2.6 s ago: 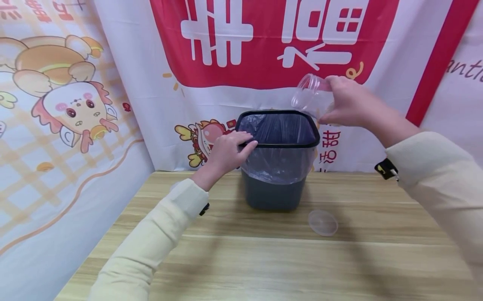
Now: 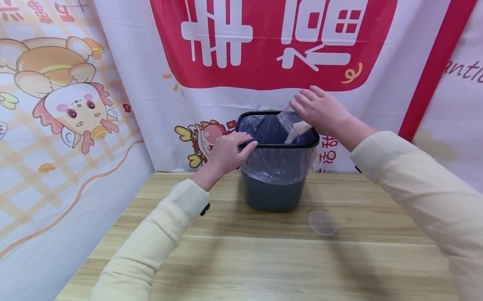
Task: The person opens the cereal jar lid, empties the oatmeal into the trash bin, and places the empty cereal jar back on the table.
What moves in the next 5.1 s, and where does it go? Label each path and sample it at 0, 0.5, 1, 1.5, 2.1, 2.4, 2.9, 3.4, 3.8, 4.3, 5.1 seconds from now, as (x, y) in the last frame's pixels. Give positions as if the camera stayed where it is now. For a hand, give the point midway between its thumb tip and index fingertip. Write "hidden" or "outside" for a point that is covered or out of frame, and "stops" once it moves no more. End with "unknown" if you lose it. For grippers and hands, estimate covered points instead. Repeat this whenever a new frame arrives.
large clear plastic jar: (299, 118) (296, 121) (292, 121) (289, 119) (287, 118) (287, 104) (288, 114) (289, 108) (288, 102) (290, 113) (292, 115)
right hand: (301, 114) (299, 116) (292, 118) (286, 121) (286, 121) (285, 109) (287, 114) (287, 112) (286, 110) (289, 114) (291, 117)

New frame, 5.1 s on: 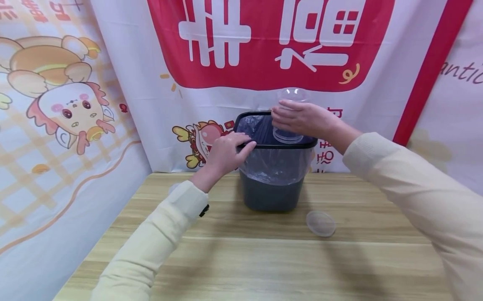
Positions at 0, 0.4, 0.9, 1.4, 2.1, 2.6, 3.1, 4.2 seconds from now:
large clear plastic jar: (290, 115) (292, 108) (301, 104) (311, 105) (325, 113) (337, 128) (341, 152) (335, 186)
right hand: (289, 118) (290, 112) (298, 104) (315, 104) (327, 115) (334, 133) (336, 155) (327, 184)

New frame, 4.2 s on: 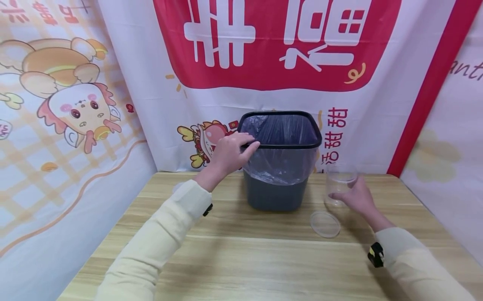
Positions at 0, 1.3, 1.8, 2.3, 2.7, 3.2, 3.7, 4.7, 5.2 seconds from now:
left hand: (254, 142) (254, 142) (252, 140) (231, 137) (209, 146) (186, 159) (171, 173) (181, 195) (184, 199)
right hand: (332, 184) (334, 189) (332, 189) (334, 192) (339, 197) (338, 205) (324, 211) (291, 221) (278, 232)

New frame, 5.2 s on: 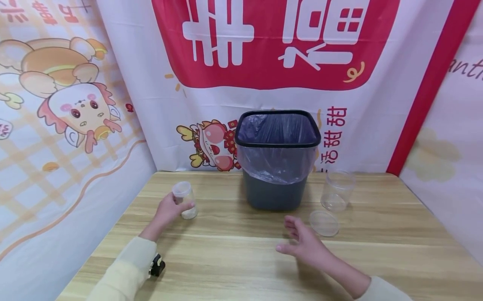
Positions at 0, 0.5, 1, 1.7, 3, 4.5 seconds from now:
small clear oatmeal jar: (186, 201) (187, 202) (196, 200) (223, 209) (259, 224) (267, 231)
small translucent jar lid: (182, 188) (184, 188) (195, 186) (226, 195) (270, 212) (281, 219)
left hand: (184, 198) (186, 201) (195, 200) (222, 209) (256, 228) (266, 233)
right hand: (277, 230) (270, 233) (270, 224) (272, 215) stops

